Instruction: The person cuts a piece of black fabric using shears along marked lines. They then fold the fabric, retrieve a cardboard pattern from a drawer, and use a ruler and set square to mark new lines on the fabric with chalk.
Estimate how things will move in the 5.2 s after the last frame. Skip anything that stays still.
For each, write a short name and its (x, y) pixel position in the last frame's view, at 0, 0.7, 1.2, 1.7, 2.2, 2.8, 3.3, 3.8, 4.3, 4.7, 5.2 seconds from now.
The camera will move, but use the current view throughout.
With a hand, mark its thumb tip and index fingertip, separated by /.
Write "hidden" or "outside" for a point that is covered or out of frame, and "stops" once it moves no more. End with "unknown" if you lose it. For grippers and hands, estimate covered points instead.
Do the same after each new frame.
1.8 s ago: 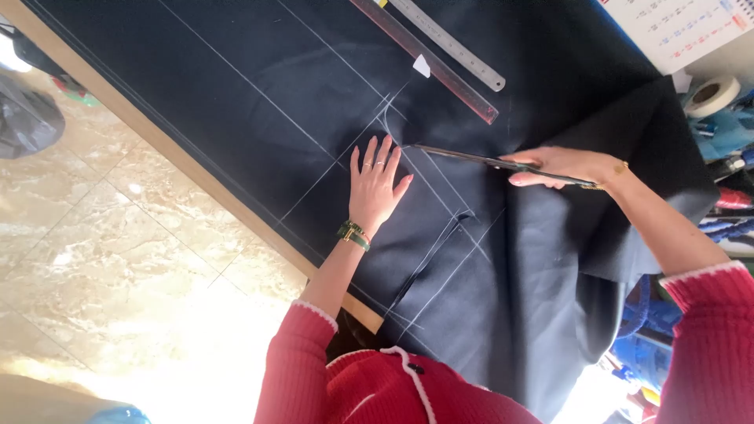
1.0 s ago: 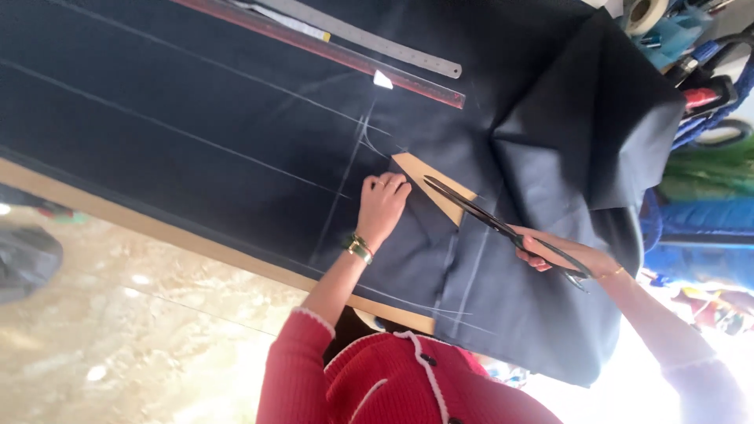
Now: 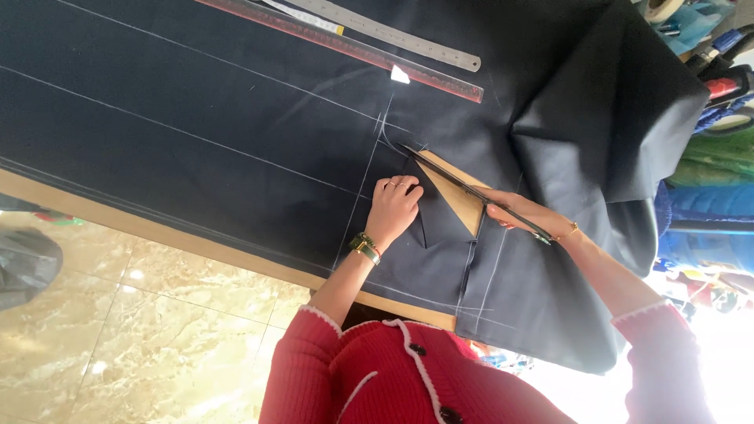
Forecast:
large tailor's shears: (481, 196) (474, 192) (472, 189) (471, 191) (457, 193) (440, 195) (422, 200) (413, 197) (389, 193) (379, 195) (382, 198)
black fabric pattern piece: (236, 153) (236, 153) (236, 153) (236, 153) (218, 145) (207, 141) (191, 138) (178, 133) (164, 124) (152, 116) (149, 113)
left hand: (416, 194)/(418, 193) (410, 195)/(417, 193) (411, 194)/(419, 192) (407, 199)/(415, 195) (391, 202)/(401, 196) (378, 189)/(378, 187) (360, 187)/(357, 177) (340, 183)/(342, 171) (325, 172)/(329, 170) (319, 158)/(323, 157) (324, 155)/(326, 148)
right hand: (479, 207)/(468, 191) (476, 202)/(466, 188) (472, 202)/(467, 185) (466, 202)/(460, 187) (452, 204)/(447, 195) (446, 203)/(449, 222) (429, 206)/(428, 230) (418, 206)/(409, 222) (391, 187)/(382, 206) (377, 186)/(370, 199) (382, 197)/(375, 209)

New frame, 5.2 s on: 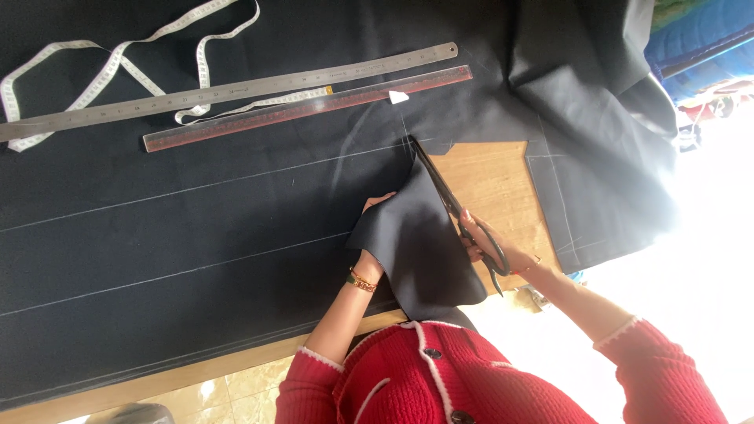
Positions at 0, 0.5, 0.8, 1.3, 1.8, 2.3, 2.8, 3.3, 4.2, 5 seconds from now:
large tailor's shears: (456, 208) (455, 207) (453, 208) (485, 184) (486, 132) (472, 113) (463, 117) (447, 120) (415, 122) (381, 128)
black fabric pattern piece: (236, 259) (233, 260) (233, 259) (239, 259) (200, 264) stops
left hand: (393, 204)/(394, 198) (394, 201)/(393, 193) (394, 202)/(392, 194) (458, 199)/(438, 165) (459, 195)/(436, 156) stops
right hand: (460, 209)/(451, 219) (457, 208)/(451, 220) (457, 209)/(449, 220) (488, 173)/(495, 213) (497, 129)/(494, 149) (487, 114)/(457, 121) (476, 121)/(453, 121) (461, 122)/(437, 123) (424, 125)/(408, 123) (386, 128)/(375, 130)

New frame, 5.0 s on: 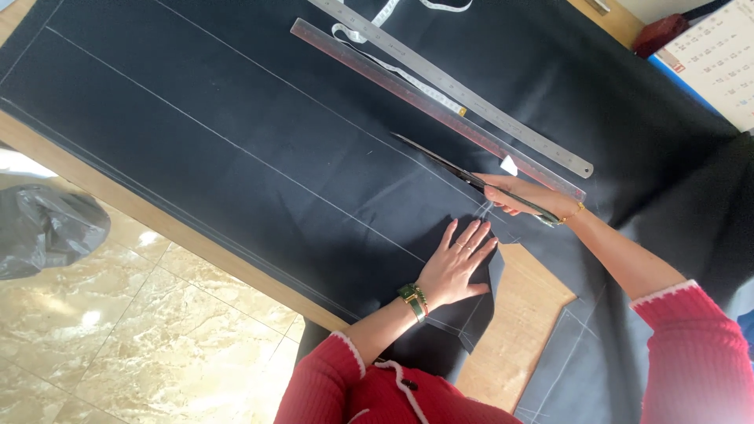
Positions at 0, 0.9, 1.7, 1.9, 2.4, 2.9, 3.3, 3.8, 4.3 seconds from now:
large tailor's shears: (476, 181) (444, 162) (417, 146) (407, 139) (399, 132) (381, 125) (373, 117) (334, 92) (307, 76)
left hand: (487, 290)/(496, 240) (486, 289)/(494, 238) (485, 289)/(490, 238) (485, 289)/(489, 238) (473, 281)/(485, 241) (313, 172)/(293, 117) stops
right hand: (482, 185)/(468, 178) (447, 162)/(438, 161) (419, 149)/(416, 149) (408, 142)/(404, 140) (400, 134)/(399, 138) (382, 128)/(382, 133) (372, 119)/(375, 123) (321, 91)/(335, 96) (297, 75)/(316, 78)

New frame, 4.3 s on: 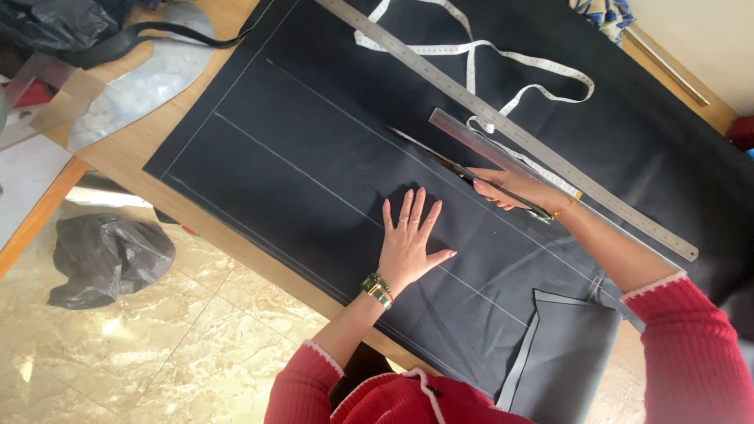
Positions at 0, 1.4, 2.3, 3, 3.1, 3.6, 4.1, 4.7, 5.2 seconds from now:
large tailor's shears: (467, 174) (433, 151) (394, 123) (370, 107) (366, 104) (347, 90) (315, 72) (285, 59) (380, 112)
left hand: (453, 252)/(440, 201) (451, 258)/(437, 203) (445, 258)/(430, 200) (442, 256)/(428, 200) (441, 257)/(428, 200) (440, 256)/(427, 199) (447, 262)/(426, 197) (438, 260)/(424, 197) (279, 145)/(258, 116)
right hand: (470, 180)/(464, 170) (435, 148)/(442, 168) (393, 120)/(393, 130) (368, 107)/(372, 117) (364, 105)/(372, 113) (341, 90)/(352, 100) (308, 74)/(327, 97) (280, 61)/(308, 82) (363, 133)/(389, 107)

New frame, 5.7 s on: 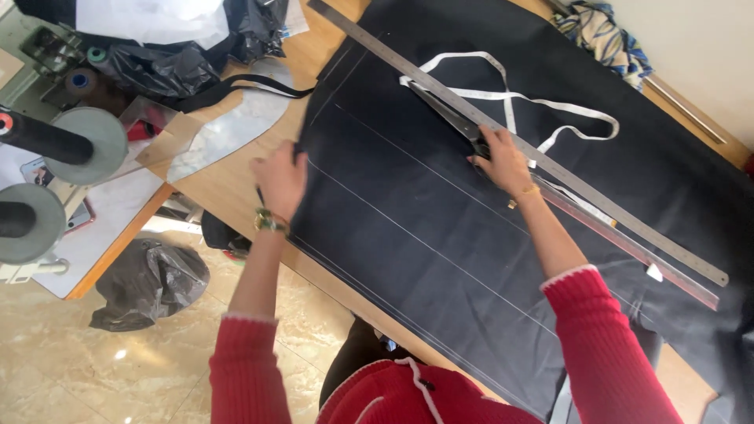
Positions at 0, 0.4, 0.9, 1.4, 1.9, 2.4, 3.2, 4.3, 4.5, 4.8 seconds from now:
large tailor's shears: (467, 127) (475, 142) stops
black fabric pattern piece: (448, 259) (505, 304) (503, 304) (529, 328) (507, 313) (468, 276) outside hidden hidden hidden
large black fabric sheet: (601, 171) (601, 171) (601, 171) (601, 171) (601, 171) (601, 171) (601, 171) (601, 171) (630, 223) (637, 213)
white tailor's chalk: (654, 272) (654, 272) (654, 272) (654, 272) (654, 272) (654, 272) (654, 272) (654, 272) (658, 273) (661, 256)
left hand: (306, 155)/(296, 153) (503, 307)/(495, 278) (427, 243)/(413, 225) (536, 308)/(538, 277) (500, 303)/(477, 276) (459, 282)/(457, 280) outside (532, 245)/(545, 223) (543, 235)/(557, 211) (548, 226)/(549, 192)
right hand: (467, 160)/(481, 125) (509, 171)/(519, 146) (651, 418)/outside (631, 421)/(649, 413) (576, 358)/(612, 337) (430, 342)/(440, 313) (358, 268)/(364, 247) (648, 296)/(661, 293) (659, 274)/(677, 277) (662, 260)/(678, 251)

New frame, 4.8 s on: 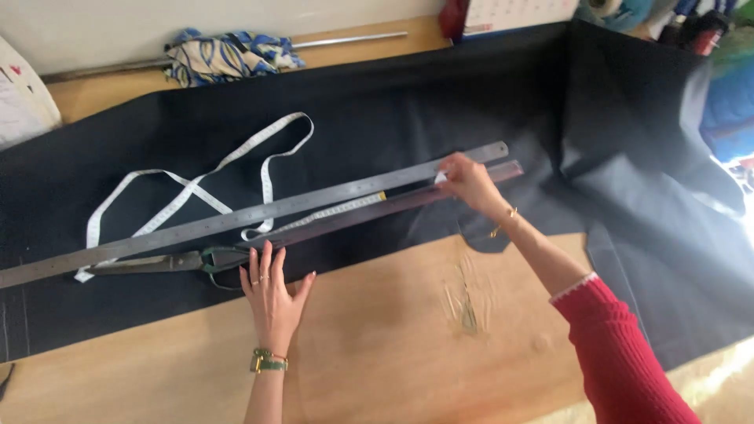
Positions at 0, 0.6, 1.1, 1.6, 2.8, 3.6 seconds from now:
large black fabric sheet: (395, 159) (355, 162) (355, 162) (340, 164) (344, 258) (315, 255)
white tailor's chalk: (441, 178) (366, 51) stops
long steel ruler: (253, 214) (253, 214) (253, 214) (243, 216) (305, 172) (247, 114)
red transparent ruler: (383, 207) (383, 207) (383, 207) (377, 203) (401, 155) (385, 107)
white measuring tape: (194, 185) (194, 185) (194, 185) (194, 185) (193, 305) (207, 299)
left hand: (313, 275)/(284, 251) (314, 275)/(284, 251) (236, 294)/(238, 286) (217, 296)/(212, 285) outside outside/(154, 412)
right hand: (439, 186)/(442, 168) (347, 182)/(342, 163) (374, 220)/(344, 197) (349, 224)/(324, 187) (356, 164)/(365, 143) (299, 103)/(277, 70)

